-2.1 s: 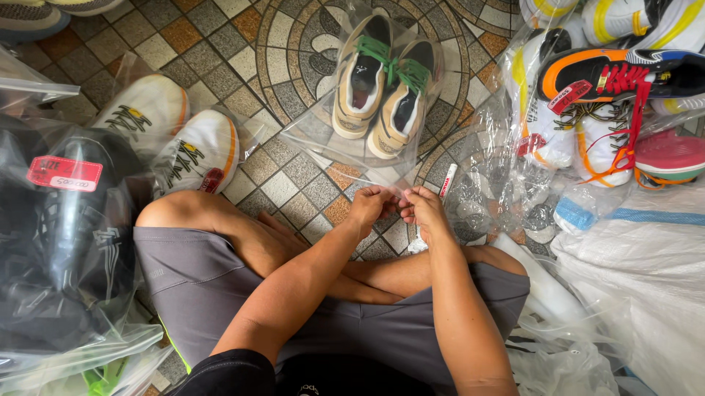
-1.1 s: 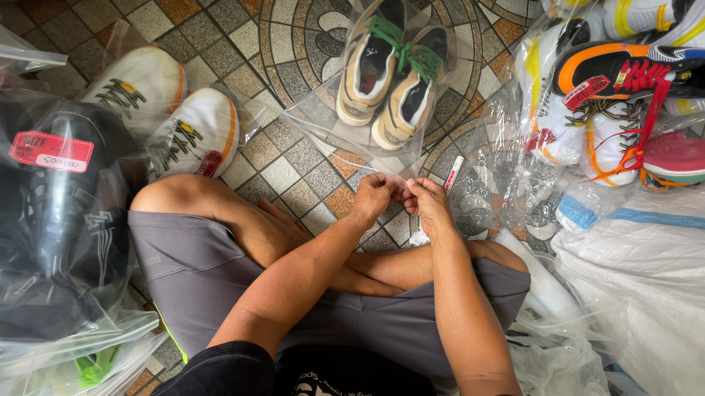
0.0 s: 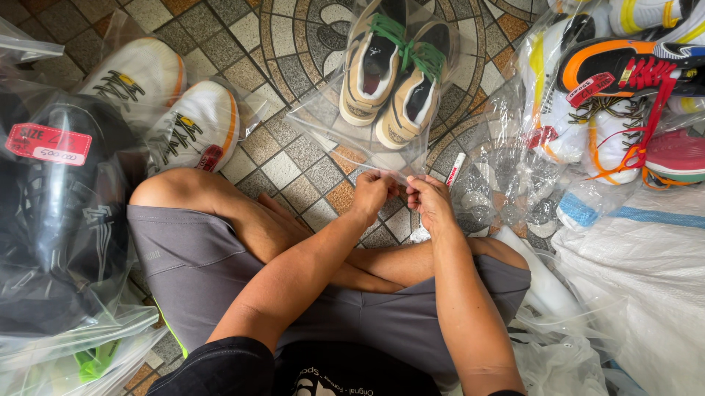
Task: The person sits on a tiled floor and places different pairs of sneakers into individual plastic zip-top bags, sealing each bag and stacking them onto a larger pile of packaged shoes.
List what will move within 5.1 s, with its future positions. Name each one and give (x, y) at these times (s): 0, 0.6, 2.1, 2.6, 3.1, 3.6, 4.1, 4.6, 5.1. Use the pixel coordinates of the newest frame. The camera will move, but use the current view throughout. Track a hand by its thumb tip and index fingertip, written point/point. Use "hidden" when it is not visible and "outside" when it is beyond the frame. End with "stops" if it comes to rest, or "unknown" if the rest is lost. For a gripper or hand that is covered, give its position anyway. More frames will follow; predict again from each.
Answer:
left hand: (398, 175)/(399, 182) (406, 176)/(405, 182) (395, 165)/(392, 175) (388, 160)/(387, 171) (397, 166)/(396, 177) (397, 166)/(395, 173) (392, 160)/(388, 174) stops
right hand: (408, 178)/(410, 179) (407, 177)/(411, 178) (412, 181)/(412, 183) (416, 179)/(417, 180) (403, 172)/(406, 178) (420, 170)/(424, 180) (417, 163)/(416, 176) (409, 162)/(408, 174) (408, 162)/(407, 174)

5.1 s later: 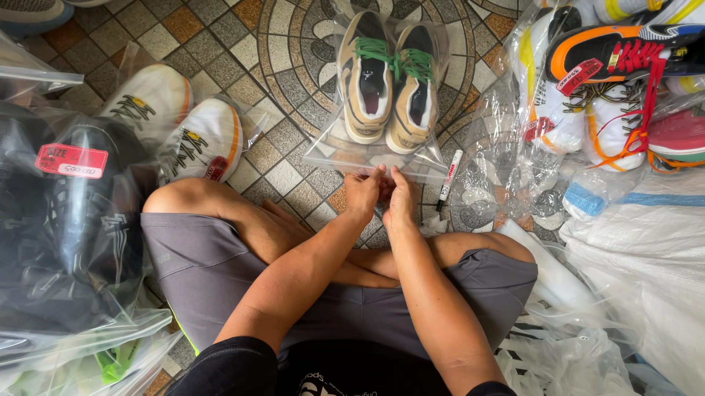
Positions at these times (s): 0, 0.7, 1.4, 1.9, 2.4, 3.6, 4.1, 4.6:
left hand: (387, 164)/(387, 175) (384, 163)/(385, 176) (381, 163)/(381, 175) (383, 162)/(383, 172) (378, 160)/(377, 173) (382, 156)/(377, 167) (346, 153)/(360, 159) (311, 149)/(323, 153)
right hand: (403, 163)/(403, 175) (399, 162)/(399, 172) (396, 161)/(398, 170) (393, 161)/(394, 169) (389, 160)/(391, 168) (385, 160)/(388, 166) (393, 157)/(396, 162) (427, 155)/(427, 161)

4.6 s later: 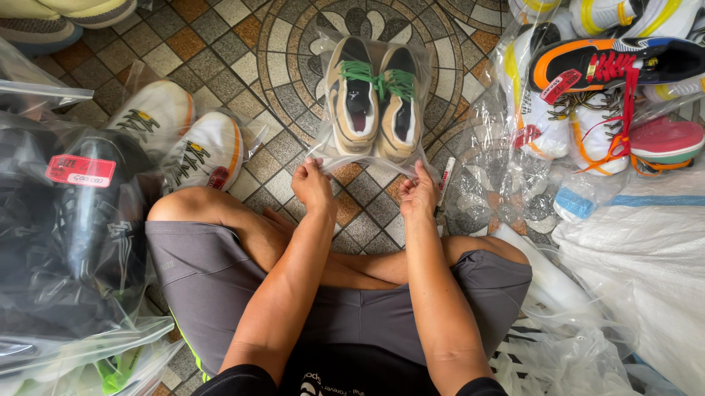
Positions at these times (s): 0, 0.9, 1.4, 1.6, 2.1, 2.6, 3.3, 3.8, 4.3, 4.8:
clear zip bag with tan green-laced sneakers: (374, 106) (371, 118) (371, 142) (374, 147) (377, 152) (375, 139) (355, 152) (145, 141) outside outside
left hand: (308, 160)/(320, 163) (367, 139)/(327, 130) (352, 134)/(327, 148) (362, 144)/(332, 150) (371, 156)/(339, 136) (367, 154)/(336, 134) (331, 162)/(318, 147) (131, 247)/(63, 179) outside outside
right hand: (421, 164)/(421, 169) (416, 145)/(425, 145) (410, 149)/(410, 164) (405, 152)/(406, 170) (399, 153)/(403, 172) (407, 149)/(409, 152) (406, 163)/(387, 156) (259, 190)/(242, 157) outside outside

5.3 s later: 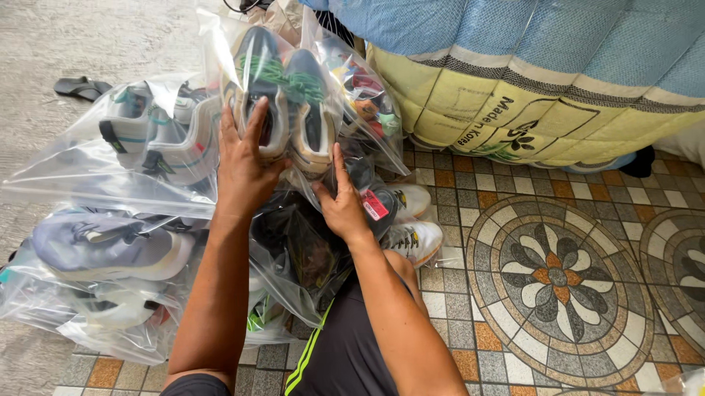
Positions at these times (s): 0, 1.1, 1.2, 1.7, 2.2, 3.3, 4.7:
clear zip bag with tan green-laced sneakers: (281, 101) hidden hidden hidden hidden hidden (369, 213)
black and orange sneaker with red laces: outside outside outside outside outside outside (591, 314)
white-toed multicolor sneaker with orange laces: outside outside outside outside outside outside (529, 359)
left hand: (292, 166)/(264, 96) (468, 371)/(493, 351) (450, 370)/(474, 348) (470, 393)/(475, 361) (460, 363)/(467, 347) (467, 383)/(497, 360) (585, 359)/(545, 296)
right hand: (313, 184)/(334, 144) (492, 385)/(501, 375) (486, 379)/(498, 369) outside/(559, 387) outside outside (548, 368)/(547, 366)

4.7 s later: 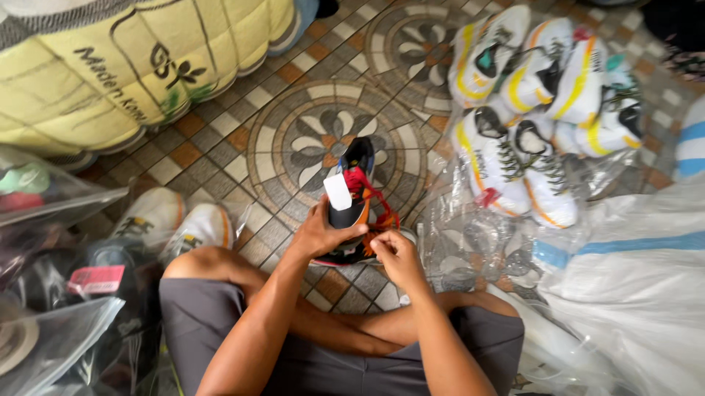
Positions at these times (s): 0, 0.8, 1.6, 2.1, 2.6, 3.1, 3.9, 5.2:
black and orange sneaker with red laces: (352, 185) (335, 182) (306, 177) (357, 159) (359, 209) (363, 212) (366, 222) (391, 212)
white-toed multicolor sneaker with orange laces: (358, 249) (362, 244) (377, 228) (327, 261) (337, 257) (337, 257) (331, 249) (352, 198)
left hand: (368, 229)/(324, 197) (320, 216)/(298, 182) (316, 184)/(311, 175) (354, 170)/(362, 170) (313, 227)/(299, 217) (336, 198)/(332, 184) (359, 283)/(325, 266) (358, 256)/(356, 242)
right hand: (371, 242)/(371, 240) (328, 283)/(329, 252) (368, 281)/(383, 272) (361, 292)/(361, 278) (390, 237)/(400, 218) (394, 240)/(398, 230) (354, 274)/(374, 266) (375, 269)/(380, 230)

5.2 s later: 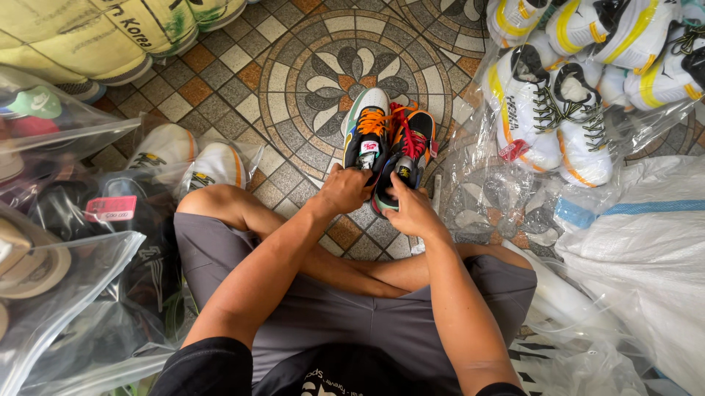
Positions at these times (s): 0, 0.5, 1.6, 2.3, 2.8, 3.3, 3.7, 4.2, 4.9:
empty clear zip bag: hidden hidden (578, 308) (579, 296) (699, 280) (429, 184) (411, 176) outside (372, 132)
left hand: (368, 198)/(367, 185) (372, 191)/(371, 183) (380, 189)/(385, 179) (380, 191)/(383, 179) (384, 192)/(388, 179) (394, 184)/(406, 187) (399, 168)/(394, 166) (475, 8)/(454, 13) (393, 179)/(395, 174)
right hand: (385, 212)/(393, 173) (382, 210)/(389, 177) (530, 294)/(536, 263) (624, 306)/(617, 302) outside (486, 152)/(478, 157) (459, 162)/(452, 163) (448, 169)/(444, 165) (414, 170)/(408, 170)

